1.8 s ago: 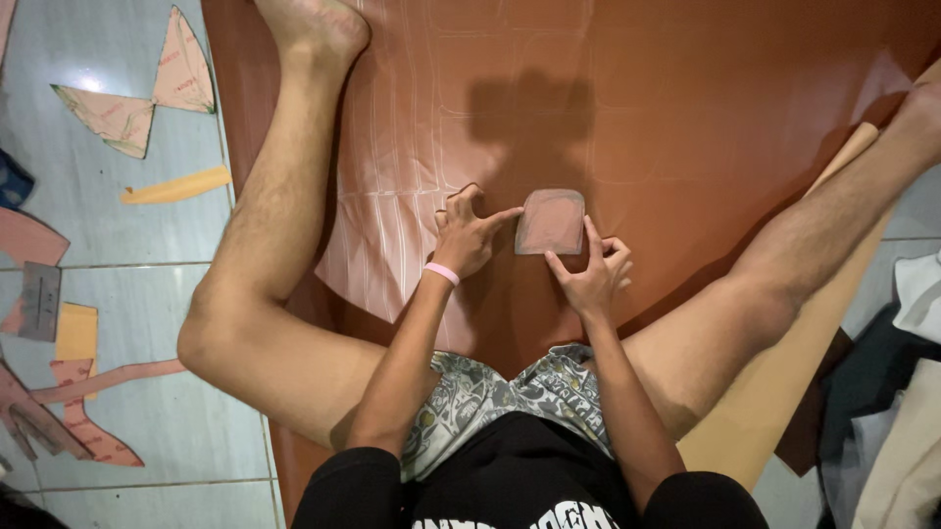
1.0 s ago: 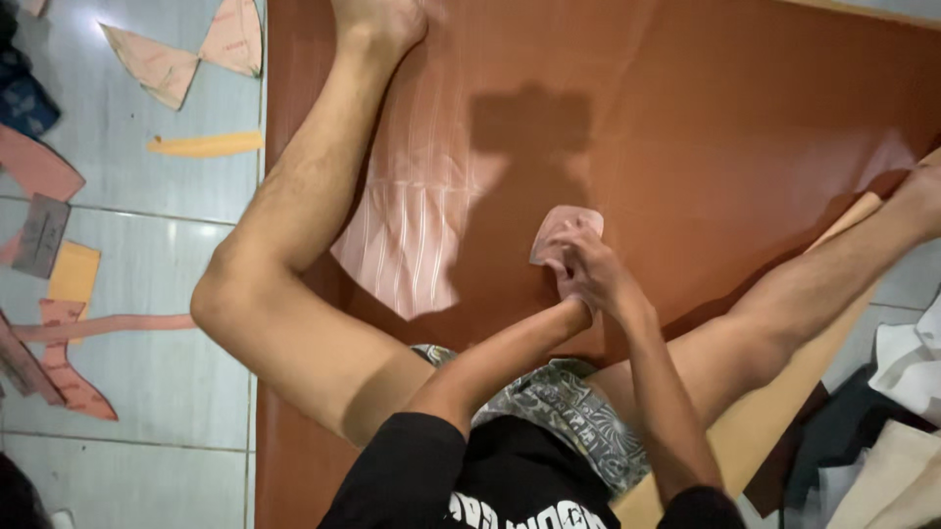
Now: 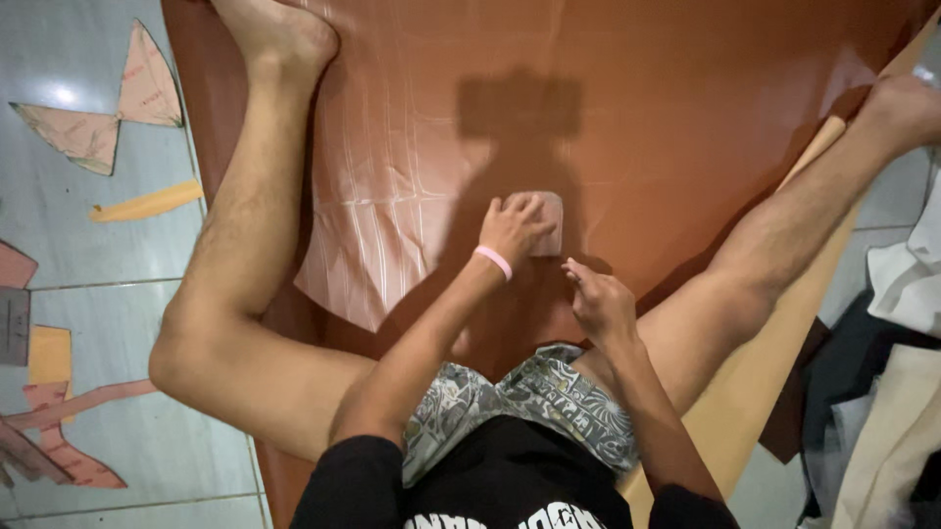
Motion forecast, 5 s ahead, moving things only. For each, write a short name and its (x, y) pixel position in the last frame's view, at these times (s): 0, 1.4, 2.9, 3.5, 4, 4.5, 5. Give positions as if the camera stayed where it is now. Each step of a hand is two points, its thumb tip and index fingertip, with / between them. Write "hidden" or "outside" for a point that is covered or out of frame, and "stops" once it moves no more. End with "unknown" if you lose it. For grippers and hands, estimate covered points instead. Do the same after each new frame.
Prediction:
pink rounded pattern template with grey edge: (531, 223) (604, 233) (608, 207) (605, 206) (598, 208) (607, 208) (607, 208)
thin silver marking pen: (570, 270) hidden hidden hidden hidden hidden (606, 250)
left hand: (534, 234)/(549, 227) (571, 253)/(555, 227) (577, 234)/(573, 214) (595, 237)/(619, 206) (615, 252)/(627, 228) (606, 219)/(620, 208) (597, 212)/(614, 205)
right hand: (581, 280)/(571, 261) (596, 247)/(639, 218) (600, 231)/(646, 195) (601, 237)/(593, 228) (601, 193)/(594, 172) (675, 196)/(664, 187) (617, 257)/(605, 247)

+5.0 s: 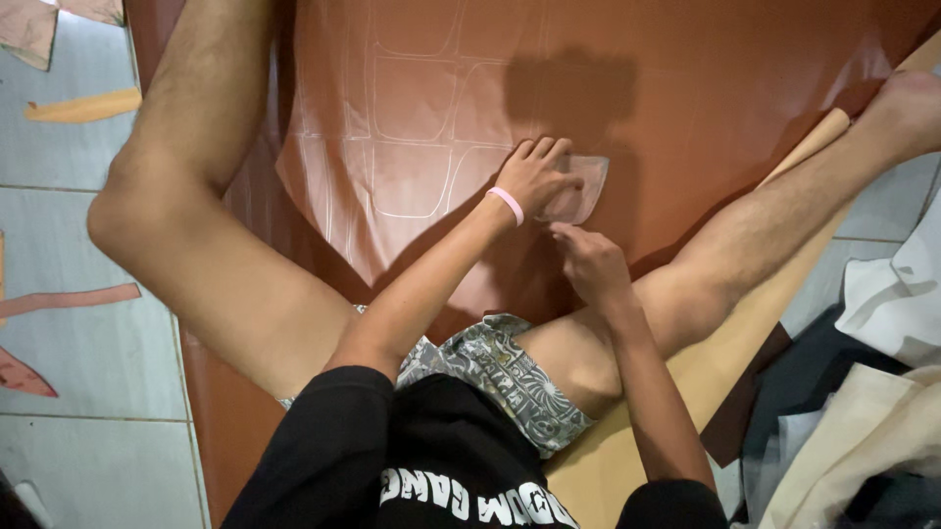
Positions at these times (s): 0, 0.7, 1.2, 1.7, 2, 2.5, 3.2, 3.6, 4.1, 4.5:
pink rounded pattern template with grey edge: (569, 188) (518, 156) (638, 199) (641, 196) stops
thin silver marking pen: (556, 229) hidden hidden hidden hidden hidden hidden hidden (714, 193) (706, 184)
left hand: (558, 191)/(577, 185) (514, 152)/(479, 130) (581, 204)/(585, 192) (589, 193)/(615, 174) (589, 194)/(617, 175) (610, 216)/(623, 178) (610, 213)/(652, 188) (610, 210)/(651, 181) (640, 207)/(661, 201) (647, 209)/(656, 201)
right hand: (566, 239)/(555, 226) (760, 163)/(738, 164) (625, 235)/(683, 207) (623, 230)/(678, 201) (624, 232)/(679, 202) (624, 234)/(676, 206) (642, 227)/(621, 216) (675, 171)/(676, 153) (735, 220)/(725, 200) (719, 199)/(713, 185)

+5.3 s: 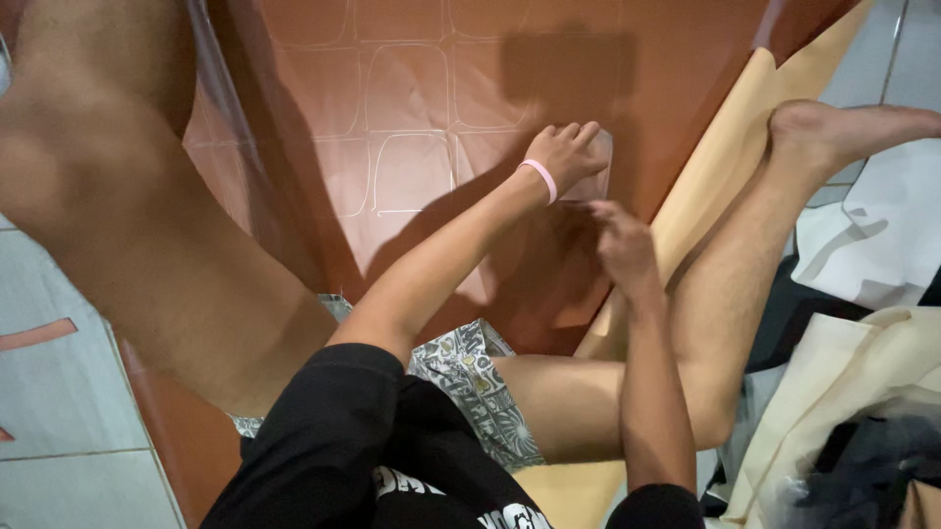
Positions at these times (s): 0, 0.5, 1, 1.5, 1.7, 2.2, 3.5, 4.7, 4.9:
pink rounded pattern template with grey edge: (579, 165) (462, 174) (403, 281) (385, 264) (391, 262) (366, 254) (349, 256) (365, 243) (373, 239)
left hand: (574, 170)/(600, 162) (470, 167)/(435, 127) (178, 441)/(157, 438) (275, 423)/(248, 408) (267, 413)/(244, 402) (125, 451)/(110, 456) (294, 268)/(302, 245) (351, 269)/(364, 229) (375, 271)/(378, 233)
right hand: (614, 222)/(595, 200) (641, 207)/(624, 207) (425, 287)/(451, 232) (405, 281)/(415, 246) (408, 279)/(419, 241) (379, 285)/(399, 238) (372, 285)/(388, 235) (358, 256)/(349, 244) (360, 281)/(345, 270)

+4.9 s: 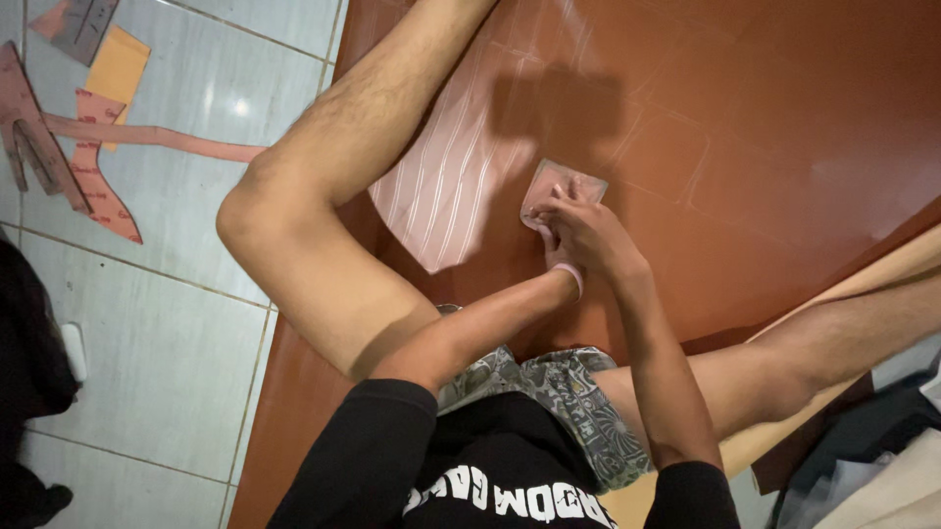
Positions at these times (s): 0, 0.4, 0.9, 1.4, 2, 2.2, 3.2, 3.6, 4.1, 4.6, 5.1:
pink rounded pattern template with grey edge: (562, 198) (556, 200) (560, 199) (563, 204) (564, 202) (550, 190) (609, 246) (609, 245) (622, 234) stops
thin silver marking pen: hidden hidden (619, 185) (605, 213) (591, 244) (618, 241) hidden hidden hidden hidden hidden
left hand: (546, 229)/(568, 195) (540, 222)/(567, 197) (576, 223)/(580, 207) (554, 204)/(560, 205) (559, 213)/(553, 205) (533, 203)/(544, 157) (576, 239)/(600, 208) (566, 228)/(586, 218) (570, 211)/(594, 203) (554, 212)/(597, 209) (578, 235)/(598, 208)
right hand: (550, 231)/(540, 215) (558, 203)/(546, 190) (637, 204)/(624, 182) (570, 257)/(566, 238) (596, 257)/(588, 243) (637, 268)/(628, 250) (623, 274)/(640, 263) (595, 276)/(664, 261) (608, 268)/(664, 246) (606, 262)/(661, 240) (604, 263)/(658, 240)

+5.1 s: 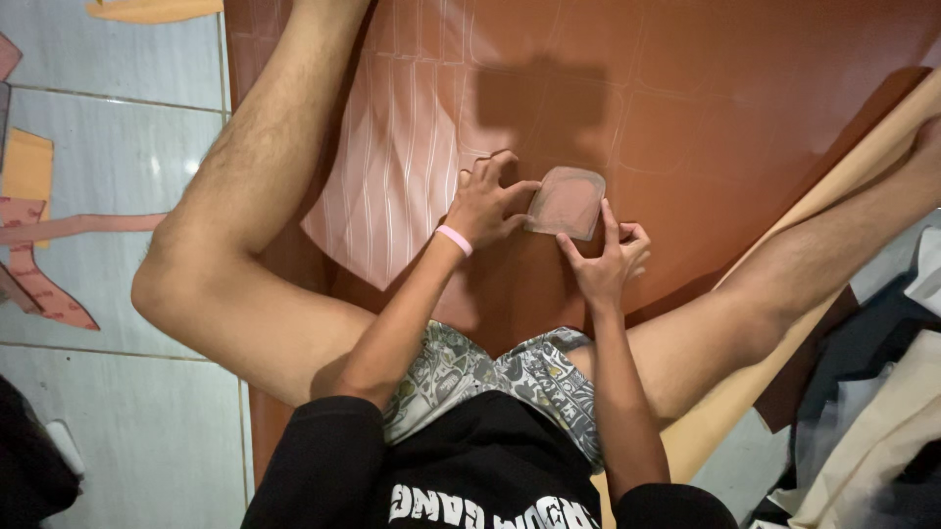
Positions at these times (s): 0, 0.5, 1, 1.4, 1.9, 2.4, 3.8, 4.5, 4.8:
pink rounded pattern template with grey edge: (566, 203) (565, 202) (564, 203) (564, 205) (567, 206) (513, 136) (633, 203) stops
thin silver marking pen: hidden hidden hidden hidden (551, 247) (699, 217) hidden hidden hidden
left hand: (522, 219)/(535, 188) (538, 216)/(559, 184) (538, 219)/(555, 211) (583, 222)/(592, 194) (562, 202)/(581, 195) (522, 176)/(525, 114) (575, 213)/(599, 202) (573, 213)/(598, 201) (597, 226)/(600, 199)
right hand: (559, 239)/(606, 204) (592, 212)/(587, 192) (568, 209)/(561, 196) (629, 242)/(618, 222) (562, 265)/(549, 249) (718, 237)/(701, 227) (626, 240)/(672, 201) stops

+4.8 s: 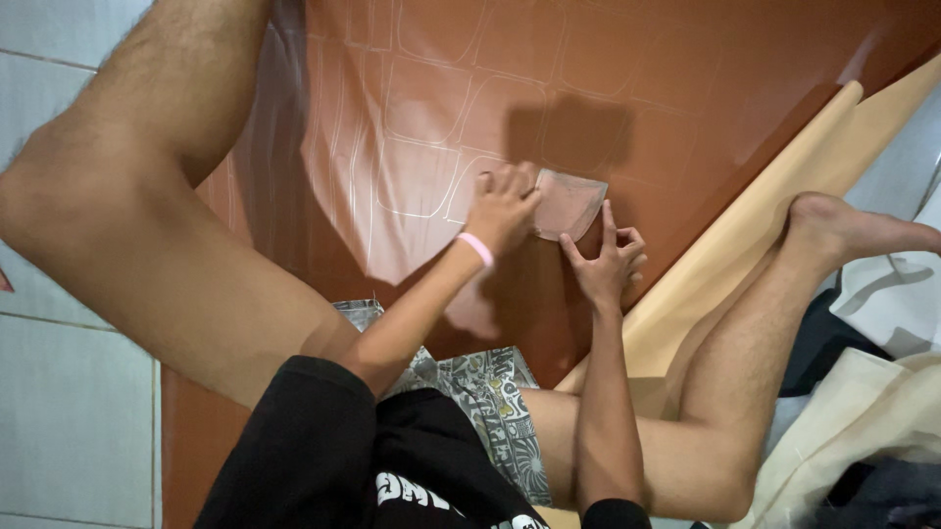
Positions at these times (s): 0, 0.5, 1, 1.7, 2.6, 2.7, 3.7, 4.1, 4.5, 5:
pink rounded pattern template with grey edge: (566, 206) (567, 206) (561, 206) (570, 209) (536, 161) (520, 160) (635, 219) stops
left hand: (530, 226)/(534, 201) (538, 225)/(565, 193) (541, 228)/(579, 201) (558, 214)/(576, 205) (530, 196)/(508, 136) (524, 178)/(493, 141) (582, 218)/(610, 197) (582, 218)/(607, 200) (584, 218)/(608, 203) (637, 230)/(651, 200)
right hand: (562, 242)/(609, 207) (553, 236)/(544, 219) (549, 189)/(553, 163) (604, 243)/(597, 226) (651, 248)/(639, 242) (656, 248)/(643, 247) (627, 247)/(677, 231) (617, 252)/(666, 232) (617, 252)/(665, 232) (643, 244)/(687, 239)

